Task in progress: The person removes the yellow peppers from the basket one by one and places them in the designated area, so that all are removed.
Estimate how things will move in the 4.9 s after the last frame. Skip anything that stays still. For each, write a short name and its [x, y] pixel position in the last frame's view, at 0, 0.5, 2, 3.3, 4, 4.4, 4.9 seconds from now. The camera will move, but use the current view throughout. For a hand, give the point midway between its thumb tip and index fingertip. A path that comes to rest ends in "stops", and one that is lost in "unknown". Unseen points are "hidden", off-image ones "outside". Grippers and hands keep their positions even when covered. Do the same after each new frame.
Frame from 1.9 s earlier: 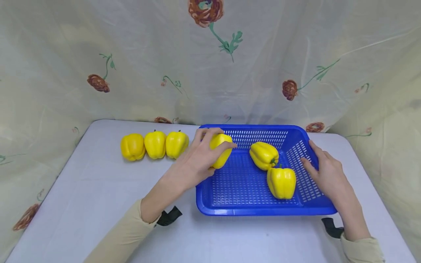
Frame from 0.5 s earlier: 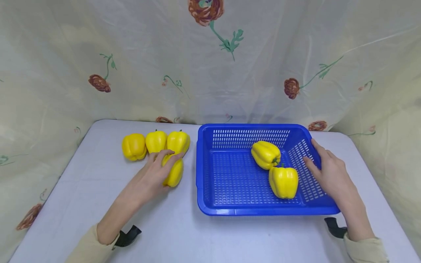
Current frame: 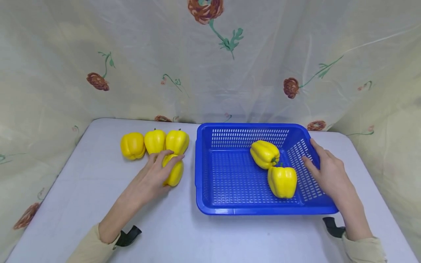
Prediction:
left hand: [183, 168] [185, 171] [233, 164] [291, 180] [294, 183] [291, 178] [289, 180]

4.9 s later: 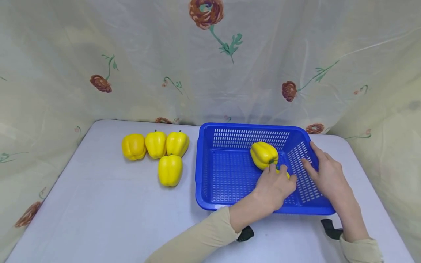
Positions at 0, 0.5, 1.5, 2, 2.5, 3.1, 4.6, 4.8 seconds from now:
yellow bell pepper: [282, 179] [281, 178] [255, 172] [215, 156] [164, 151] [146, 163] [149, 170] [149, 170]
left hand: [287, 181] [286, 180] [260, 171] [223, 156] [171, 150] [155, 161] [160, 168] [161, 168]

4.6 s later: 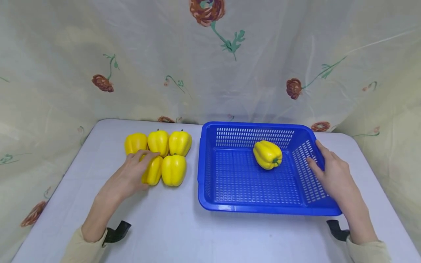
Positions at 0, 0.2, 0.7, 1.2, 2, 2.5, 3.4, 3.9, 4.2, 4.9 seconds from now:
left hand: [163, 167] [163, 168] [164, 168] [173, 160] [224, 141] [249, 139] [275, 156] [271, 154] [267, 151] [267, 149]

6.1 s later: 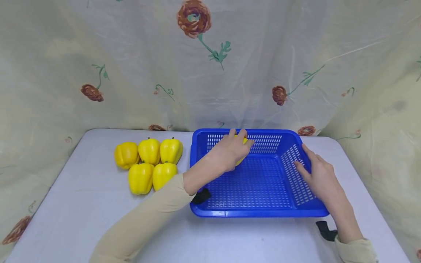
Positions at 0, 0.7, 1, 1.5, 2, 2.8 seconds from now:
yellow bell pepper: [239, 150] [207, 142] [176, 142] [126, 158] [115, 176] [118, 180]
left hand: [244, 151] [214, 144] [187, 143] [140, 159] [129, 175] [133, 179]

